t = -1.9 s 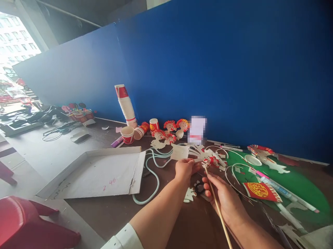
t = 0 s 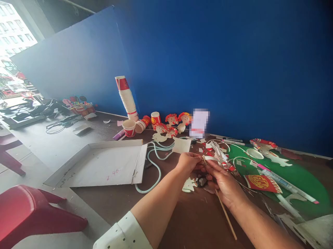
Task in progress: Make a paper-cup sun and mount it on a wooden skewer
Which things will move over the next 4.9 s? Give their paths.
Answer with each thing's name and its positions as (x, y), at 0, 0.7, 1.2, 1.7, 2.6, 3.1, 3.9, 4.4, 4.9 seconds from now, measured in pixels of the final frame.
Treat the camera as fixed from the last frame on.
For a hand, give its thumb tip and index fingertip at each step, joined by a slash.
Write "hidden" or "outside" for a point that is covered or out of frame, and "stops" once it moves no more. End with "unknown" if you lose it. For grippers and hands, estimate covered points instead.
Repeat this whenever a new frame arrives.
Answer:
right hand: (204, 166)/(204, 158) (206, 166)/(206, 157) (208, 165)/(206, 158) (209, 164)/(207, 157) (209, 164)/(204, 157) (205, 165)/(204, 156) (208, 165)/(203, 160) (207, 166)/(202, 161) (205, 164)/(202, 167)

